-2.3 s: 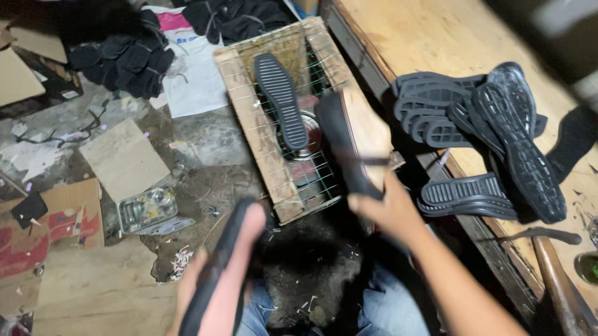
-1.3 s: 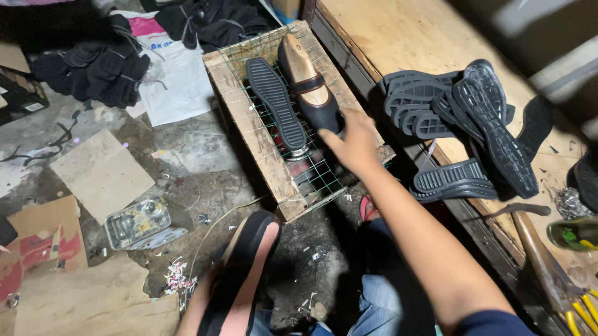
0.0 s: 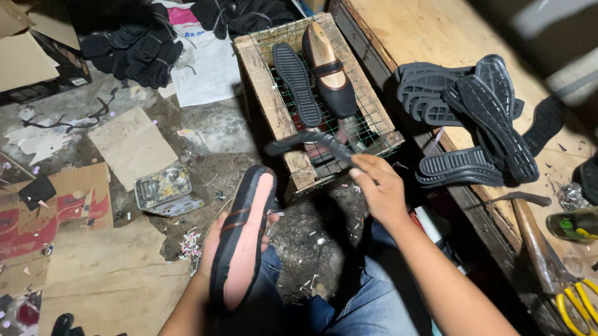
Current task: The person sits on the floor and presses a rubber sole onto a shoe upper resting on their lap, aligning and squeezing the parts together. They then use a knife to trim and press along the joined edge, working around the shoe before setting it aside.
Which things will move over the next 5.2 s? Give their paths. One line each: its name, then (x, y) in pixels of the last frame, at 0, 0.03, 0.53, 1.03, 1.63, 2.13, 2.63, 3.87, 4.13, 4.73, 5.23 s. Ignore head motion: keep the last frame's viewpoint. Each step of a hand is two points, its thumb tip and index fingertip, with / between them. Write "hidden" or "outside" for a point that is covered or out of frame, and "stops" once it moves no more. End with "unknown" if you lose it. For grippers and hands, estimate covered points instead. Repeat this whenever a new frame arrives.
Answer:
black lasted shoe upper with pink bottom: (243, 238) (242, 238) (245, 241) (250, 241) (249, 241) (254, 239) (252, 238) (253, 243) (252, 243) (254, 251) (254, 268)
black ribbed rubber sole: (316, 143) (314, 150) (317, 156) (303, 156) (303, 156) (303, 156) (351, 132) (292, 81) (290, 87) (295, 90) (295, 90)
black ribbed rubber sole: (296, 84) (296, 84) (296, 84) (292, 77) (401, 303) (387, 297) stops
left hand: (225, 210)/(265, 205) (224, 210)/(264, 205) (231, 211)/(268, 207) (233, 213)/(269, 210) (234, 213)/(270, 209) (239, 209)/(273, 204) (234, 211)/(273, 210) (236, 211)/(274, 208) (235, 210)/(272, 207) (243, 215)/(283, 221) (232, 249)/(226, 226)
right hand: (356, 176)/(355, 163) (352, 179)/(352, 164) (351, 183)/(353, 169) (296, 112)/(302, 96) (453, 283)/(441, 293) (380, 205)/(381, 197) (402, 143)/(395, 144) (294, 115)/(309, 105) (296, 116)/(310, 105) (293, 212)/(287, 181) (307, 304)/(306, 282)

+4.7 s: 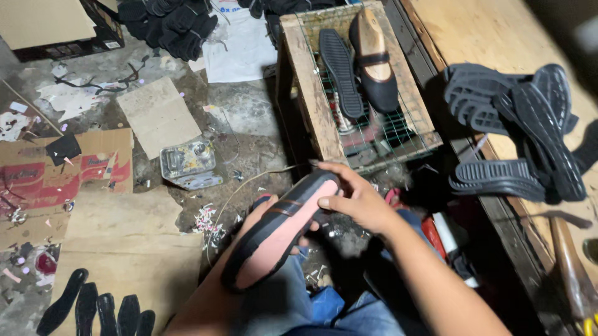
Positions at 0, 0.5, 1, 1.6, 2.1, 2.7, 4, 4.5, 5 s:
black lasted shoe upper with pink bottom: (282, 231) (281, 247) (302, 277) (298, 270) (261, 245) (286, 267) (286, 271) (285, 278) (284, 266)
black ribbed rubber sole: (408, 295) (408, 295) (399, 285) (438, 283) (391, 306) (393, 253) (300, 288) (298, 290) (297, 268)
left hand: (274, 194)/(312, 205) (268, 224)/(264, 202) (281, 254)/(296, 218) (296, 254)/(290, 210) (235, 212)/(232, 179) (278, 246)/(270, 198) (291, 292)/(286, 226) (286, 281)/(284, 229) (259, 222)/(255, 192)
right hand: (326, 197)/(322, 166) (326, 289)/(326, 268) (413, 306)/(425, 283) (497, 305)/(444, 245) (425, 312)/(382, 291) (400, 283)/(389, 257) (321, 278)/(309, 259) (321, 281)/(308, 262) (321, 280)/(306, 251)

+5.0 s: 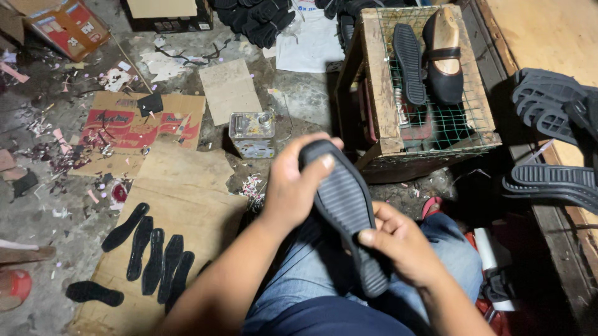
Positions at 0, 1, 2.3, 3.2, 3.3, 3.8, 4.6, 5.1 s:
black lasted shoe upper with pink bottom: (335, 213) (307, 192) (322, 204) (428, 286) (431, 287) (438, 292) (383, 246) (364, 239)
black ribbed rubber sole: (348, 213) (314, 177) (328, 193) (422, 306) (426, 307) (432, 314) (375, 288) (359, 281)
left hand: (325, 162)/(325, 140) (277, 131)/(281, 132) (292, 166)/(284, 155) (374, 313)/(393, 279) (383, 316)/(398, 282) (403, 320)/(399, 288) (349, 236)/(355, 213) (371, 204)/(393, 212)
right hand: (363, 235)/(352, 211) (345, 233)/(353, 200) (369, 251)/(385, 207) (479, 327)/(489, 309) (478, 328)/(487, 311) outside/(477, 324) (418, 299)/(417, 274) (388, 281)/(401, 252)

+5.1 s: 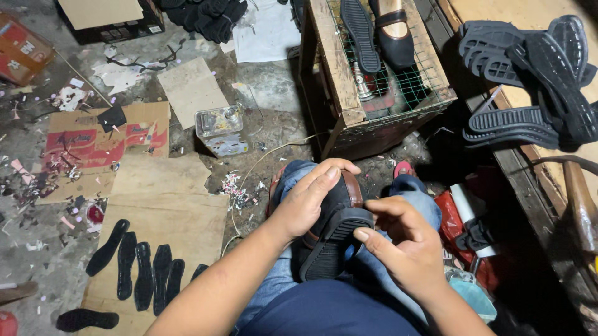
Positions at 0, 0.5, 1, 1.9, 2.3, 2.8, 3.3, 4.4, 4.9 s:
black lasted shoe upper with pink bottom: (334, 203) (336, 203) (343, 206) (337, 209) (366, 218) (370, 219) (369, 219) (369, 211) (366, 211)
black ribbed rubber sole: (335, 243) (334, 243) (339, 235) (340, 230) (376, 233) (362, 234) (362, 234) (360, 227) (356, 228)
left hand: (333, 169)/(356, 174) (334, 173)/(358, 176) (359, 245)/(358, 183) (350, 239)/(354, 195) (378, 243)/(368, 196) (358, 242)/(357, 207) (352, 240)/(356, 212) (319, 208)/(328, 196) (318, 211)/(327, 197)
right hand: (362, 238)/(369, 209) (362, 238)/(369, 215) (362, 242)/(370, 220) (354, 246)/(370, 221) (382, 245)/(386, 209) (363, 247)/(368, 228) (358, 247)/(365, 232) (366, 234)/(375, 219) (364, 230)/(375, 226)

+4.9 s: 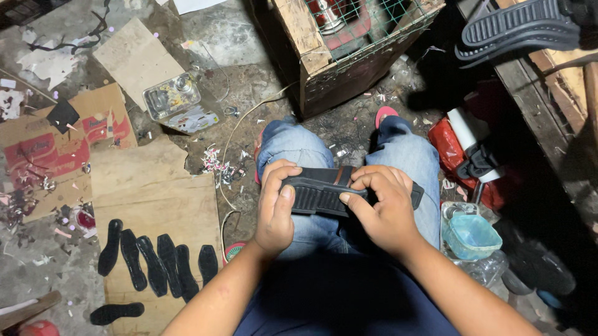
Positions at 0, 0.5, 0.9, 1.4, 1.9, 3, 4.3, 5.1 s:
black lasted shoe upper with pink bottom: (344, 178) (338, 180) (330, 182) (334, 179) (338, 182) (349, 182) (353, 180) (358, 182)
black ribbed rubber sole: (335, 200) (329, 203) (335, 200) (340, 197) (339, 202) (338, 204) (353, 206) (363, 208)
left hand: (287, 191)/(296, 171) (288, 196)/(296, 176) (308, 203)/(301, 176) (307, 196)/(301, 174) (309, 203)/(299, 176) (309, 201)/(301, 178) (327, 208)/(332, 174) (355, 202)/(346, 171)
right hand: (345, 199)/(357, 192) (337, 207)/(339, 186) (318, 208)/(326, 194) (330, 207)/(337, 178) (332, 203)/(342, 180) (344, 209)/(349, 193) (374, 203)/(380, 182) (372, 200)/(384, 186)

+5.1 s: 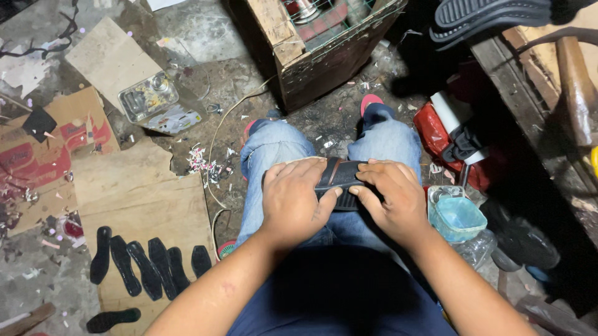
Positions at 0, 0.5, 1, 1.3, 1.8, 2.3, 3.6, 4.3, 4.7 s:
black lasted shoe upper with pink bottom: (338, 173) (340, 173) (341, 180) (354, 176) (359, 178) (332, 179) (330, 179) (342, 180) (347, 179)
black ribbed rubber sole: (344, 199) (350, 198) (344, 199) (355, 199) (359, 200) (334, 154) (320, 196) (330, 201) (331, 197)
left hand: (336, 193)/(325, 162) (335, 193)/(324, 163) (365, 204)/(358, 159) (366, 200)/(359, 164) (367, 203)/(357, 170) (313, 149)/(311, 126) (333, 193)/(330, 184) (347, 199)/(335, 181) (345, 193)/(337, 179)
right hand: (353, 190)/(363, 175) (365, 191)/(374, 180) (363, 192)/(385, 173) (380, 193)/(385, 180) (375, 192)/(399, 174) (368, 213)/(391, 161) (342, 196)/(355, 177) (362, 204)/(370, 191) (362, 200)/(374, 177)

